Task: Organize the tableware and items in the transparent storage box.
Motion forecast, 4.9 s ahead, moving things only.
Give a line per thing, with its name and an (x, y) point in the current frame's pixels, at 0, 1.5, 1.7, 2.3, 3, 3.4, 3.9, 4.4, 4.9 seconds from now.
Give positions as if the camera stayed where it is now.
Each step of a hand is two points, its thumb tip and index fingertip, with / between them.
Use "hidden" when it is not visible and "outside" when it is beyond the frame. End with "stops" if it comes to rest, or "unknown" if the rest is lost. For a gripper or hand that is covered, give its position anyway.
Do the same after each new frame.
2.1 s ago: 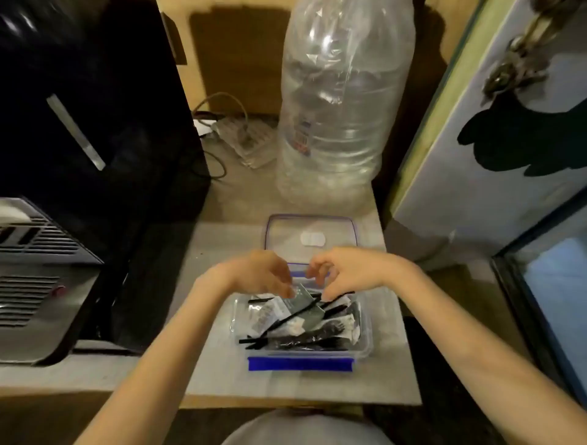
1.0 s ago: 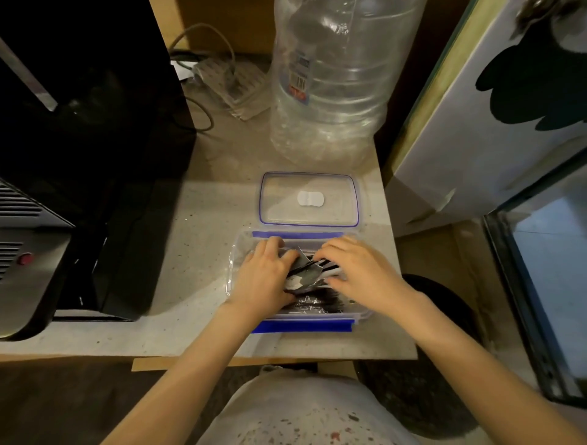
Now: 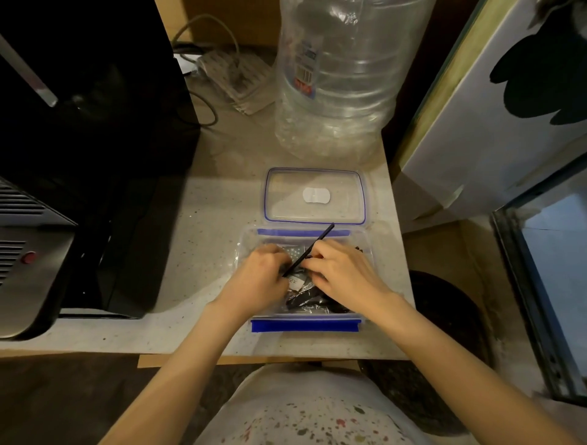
green and white sachets: (295, 277) (308, 278) (310, 279) (303, 277) (307, 276) (310, 275) (316, 276) stops
left hand: (285, 274)/(292, 265) (306, 283)/(309, 276) (310, 288)/(314, 282) (272, 283)/(273, 269) (259, 270)/(268, 261) (292, 256)/(304, 251) (306, 273)/(307, 249) (305, 277)/(298, 254) (304, 275)/(297, 255)
right hand: (311, 278)/(304, 269) (353, 243)/(350, 238) (322, 264)/(321, 267) (302, 291)/(295, 256) (307, 288)/(300, 259) (325, 284)/(316, 266) (348, 282)/(357, 265) (357, 275)/(346, 255) (360, 253)/(343, 246)

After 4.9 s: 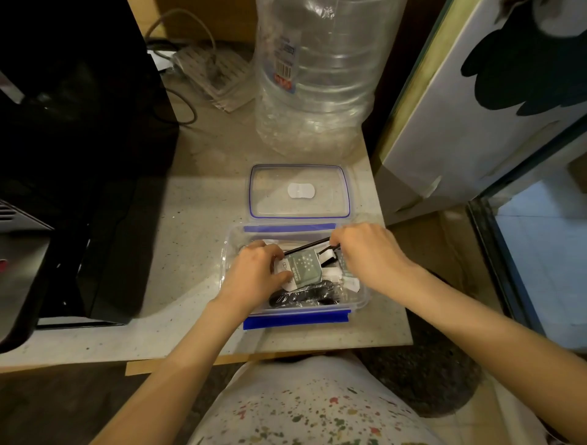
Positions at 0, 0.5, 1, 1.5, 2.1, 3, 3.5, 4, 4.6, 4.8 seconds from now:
green and white sachets: (304, 269) (298, 264) (303, 270) (300, 267) (303, 273) (302, 267) (302, 259) (300, 252) (297, 248) (297, 247)
left hand: (292, 270)/(285, 251) (287, 270)/(289, 253) (292, 281)/(292, 252) (257, 260)/(269, 259) (265, 265)/(270, 257) (292, 274)/(296, 251) (298, 265)/(301, 239) (292, 259)/(294, 243) (290, 254)/(290, 238) (290, 254)/(286, 242)
right hand: (347, 245)/(329, 239) (314, 250)/(304, 238) (318, 246)/(309, 237) (306, 264)/(302, 235) (301, 272)/(289, 246) (298, 268)/(288, 251) (306, 264)/(299, 243) (311, 255)/(302, 239) (306, 252)/(301, 238) (303, 250)/(297, 236)

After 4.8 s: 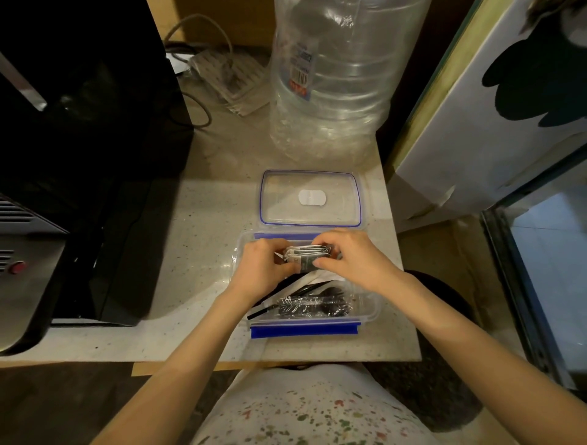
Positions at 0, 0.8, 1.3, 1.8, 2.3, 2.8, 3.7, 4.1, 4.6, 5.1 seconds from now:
green and white sachets: (306, 256) (326, 258) (339, 253) (342, 256) (341, 255) (342, 295) (333, 260) (333, 265) (337, 285) (341, 297)
black plastic cutlery in clear wrappers: (313, 304) (332, 304) (334, 307) (331, 307) (313, 312) (300, 312) (296, 307) stops
left hand: (299, 262)/(296, 250) (333, 308)/(335, 296) (332, 304)/(362, 293) (332, 310)/(339, 303) (329, 309)/(337, 310) (320, 307)/(321, 311) (331, 279)/(339, 283) (324, 258)/(326, 256) (328, 275)/(328, 263) (335, 281)/(331, 280)
right hand: (313, 260)/(306, 245) (329, 254)/(333, 251) (341, 250)/(343, 243) (344, 251)/(346, 247) (343, 252)/(344, 245) (347, 290)/(350, 287) (339, 266)/(347, 251) (336, 275)/(340, 267) (340, 273)/(338, 253) (351, 274)/(352, 280)

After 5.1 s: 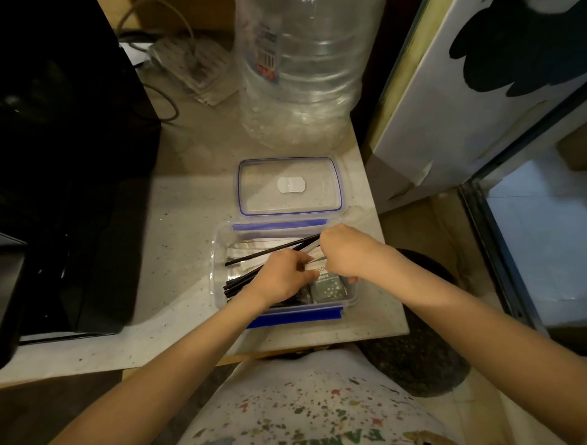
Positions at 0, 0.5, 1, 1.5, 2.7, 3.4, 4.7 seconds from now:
thin black stirrers: (280, 251) (280, 251) (295, 260) (287, 263) (273, 258) stops
black plastic cutlery in clear wrappers: (286, 301) (286, 301) (286, 301) (286, 301) (286, 301) (269, 283) (275, 277)
left hand: (320, 266)/(316, 265) (311, 271)/(309, 251) (296, 257)/(289, 251) (271, 257)/(274, 257) (264, 267)/(267, 271) (265, 287)/(268, 289) (269, 286)/(264, 296)
right hand: (335, 257)/(336, 263) (330, 259)/(324, 257) (302, 264)/(304, 261) (300, 257)/(300, 247) (288, 276)/(279, 275) (278, 283)/(282, 269) (286, 244)/(276, 241)

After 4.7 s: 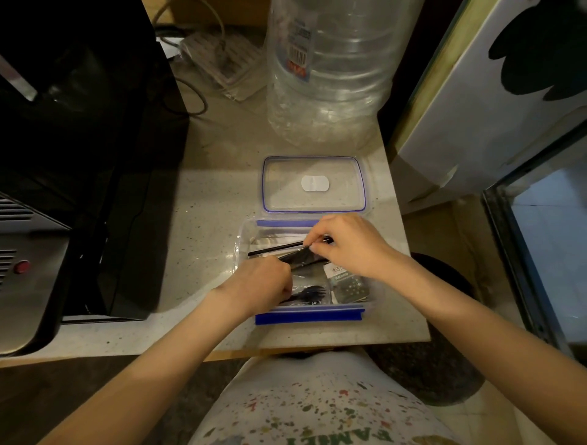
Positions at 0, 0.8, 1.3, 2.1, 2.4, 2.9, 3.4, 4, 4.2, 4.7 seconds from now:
thin black stirrers: (298, 256) (295, 260) (297, 260) (302, 258) (294, 263) (294, 263) (298, 263) (303, 262) (304, 265) (302, 269)
black plastic cutlery in clear wrappers: (301, 275) (292, 294) stops
white paper-wrapped straws: (278, 241) (278, 241) (278, 241) (278, 241) (297, 238) (293, 241) (301, 245) (301, 245) (301, 245) (291, 247)
left hand: (291, 283)/(285, 293) (273, 272)/(280, 270) (277, 265)/(279, 265) (287, 250)/(288, 249) (270, 236)/(281, 236) (272, 235)/(278, 237) (284, 239)/(287, 240) (287, 262)/(284, 254) (286, 260)/(285, 255) (283, 267)/(285, 265)
right hand: (310, 242)/(300, 239) (307, 283)/(305, 280) (309, 263)/(304, 259) (315, 251)/(316, 250) (322, 236)/(323, 237) (320, 246)/(312, 242) (315, 245)/(310, 241) (317, 247)/(316, 241) (316, 253)/(314, 249) (301, 249)/(301, 235)

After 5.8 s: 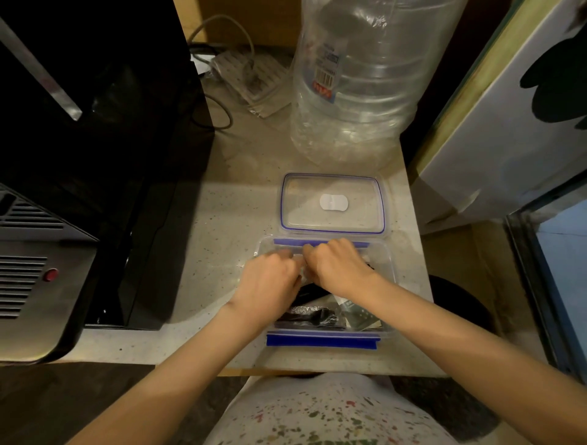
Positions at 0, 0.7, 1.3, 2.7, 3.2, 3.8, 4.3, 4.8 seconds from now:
thin black stirrers: (309, 292) (309, 292) (309, 292) (309, 292) (309, 292) (309, 292) (309, 292) (325, 282)
white paper-wrapped straws: (302, 265) (332, 260) (328, 262) (333, 261) (326, 262) (325, 261) (320, 260) (325, 259)
left hand: (291, 282)/(294, 277) (292, 256)/(291, 256) (315, 258)/(311, 254) (303, 256)/(307, 250) (305, 260)/(310, 250) (293, 258)/(298, 248) (293, 255)/(299, 241) (323, 285)/(314, 273)
right hand: (306, 259)/(308, 252) (370, 256)/(355, 251) (341, 264)/(332, 263) (354, 267)/(347, 258) (350, 260)/(339, 256) (354, 261)/(344, 262) (348, 268)/(343, 261) (342, 267)/(331, 260)

